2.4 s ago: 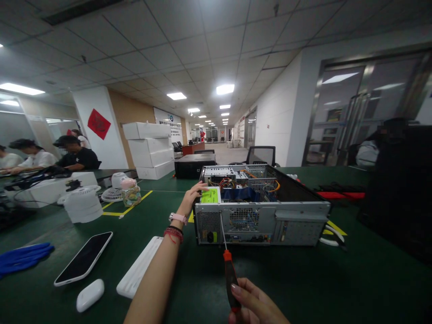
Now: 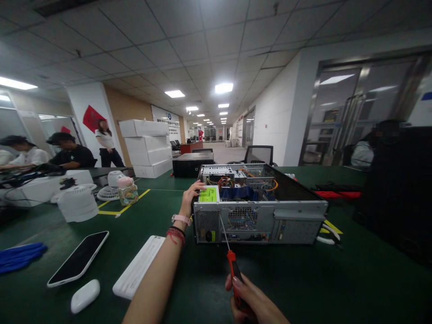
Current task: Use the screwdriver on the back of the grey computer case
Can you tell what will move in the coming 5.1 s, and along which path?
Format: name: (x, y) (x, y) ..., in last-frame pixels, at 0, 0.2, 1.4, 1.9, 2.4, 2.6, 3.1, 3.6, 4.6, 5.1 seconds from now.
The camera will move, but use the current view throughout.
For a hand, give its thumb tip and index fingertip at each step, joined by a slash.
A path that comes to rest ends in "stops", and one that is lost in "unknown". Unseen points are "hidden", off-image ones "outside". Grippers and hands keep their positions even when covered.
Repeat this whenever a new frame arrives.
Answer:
right hand: (236, 277)/(227, 291) (235, 274)/(228, 286) (236, 277)/(228, 289) (235, 275)/(228, 288) (237, 275)/(228, 287) (236, 273)/(229, 286) (234, 273)/(233, 289) (233, 271)/(231, 282) stops

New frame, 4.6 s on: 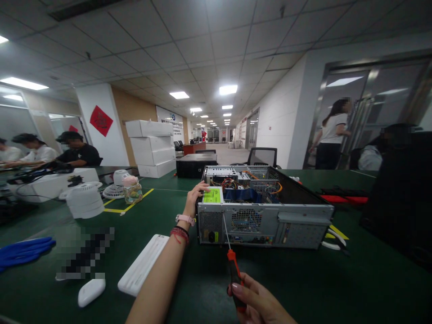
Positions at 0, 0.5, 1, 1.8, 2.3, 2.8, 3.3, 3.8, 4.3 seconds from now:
right hand: (234, 281)/(232, 281) (232, 280)/(231, 283) (232, 279)/(223, 275) (230, 281)/(226, 278) (232, 283)/(223, 278) (228, 285)/(227, 279) (227, 284)/(229, 281) (228, 283)/(227, 281) (231, 283)/(225, 278)

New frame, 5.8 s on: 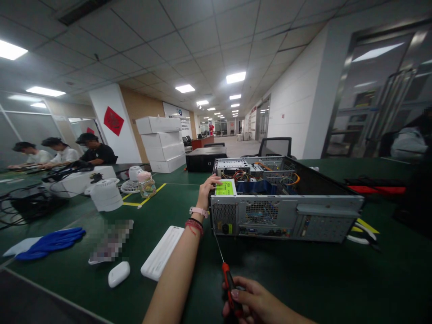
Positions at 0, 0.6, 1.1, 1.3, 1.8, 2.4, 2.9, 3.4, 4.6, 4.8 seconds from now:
right hand: (230, 290)/(226, 289) (230, 287)/(227, 287) (231, 283)/(224, 287) (235, 289)/(223, 288) (229, 289)/(225, 291) (227, 286)/(229, 291) (229, 280)/(228, 291) (241, 298)/(223, 297) (232, 297)/(229, 292) (231, 295)/(229, 290)

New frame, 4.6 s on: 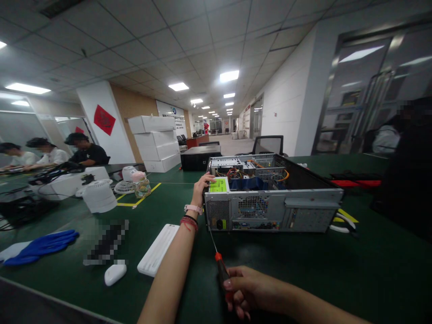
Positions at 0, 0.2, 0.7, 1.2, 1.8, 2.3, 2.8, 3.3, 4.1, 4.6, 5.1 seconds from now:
right hand: (226, 286)/(223, 282) (225, 284)/(223, 280) (225, 285)/(221, 279) (229, 287)/(218, 278) (229, 289)/(216, 279) (229, 288)/(216, 278) (231, 287)/(216, 279) (228, 294)/(217, 282) (224, 284)/(220, 281) (222, 281)/(221, 274) (226, 280)/(217, 275)

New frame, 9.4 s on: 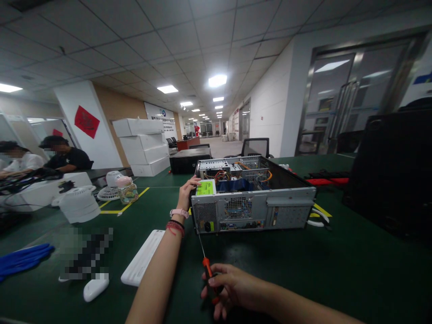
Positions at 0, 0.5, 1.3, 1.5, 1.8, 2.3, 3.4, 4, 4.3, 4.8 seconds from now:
red and black screwdriver: (207, 266) (208, 264) (207, 266) (210, 272) (223, 272) (224, 267) (228, 267) stops
right hand: (211, 285)/(205, 278) (209, 286)/(209, 277) (212, 283)/(203, 280) (211, 293)/(208, 286) (222, 291)/(220, 283) (223, 284)/(222, 278) (229, 284)/(226, 281) stops

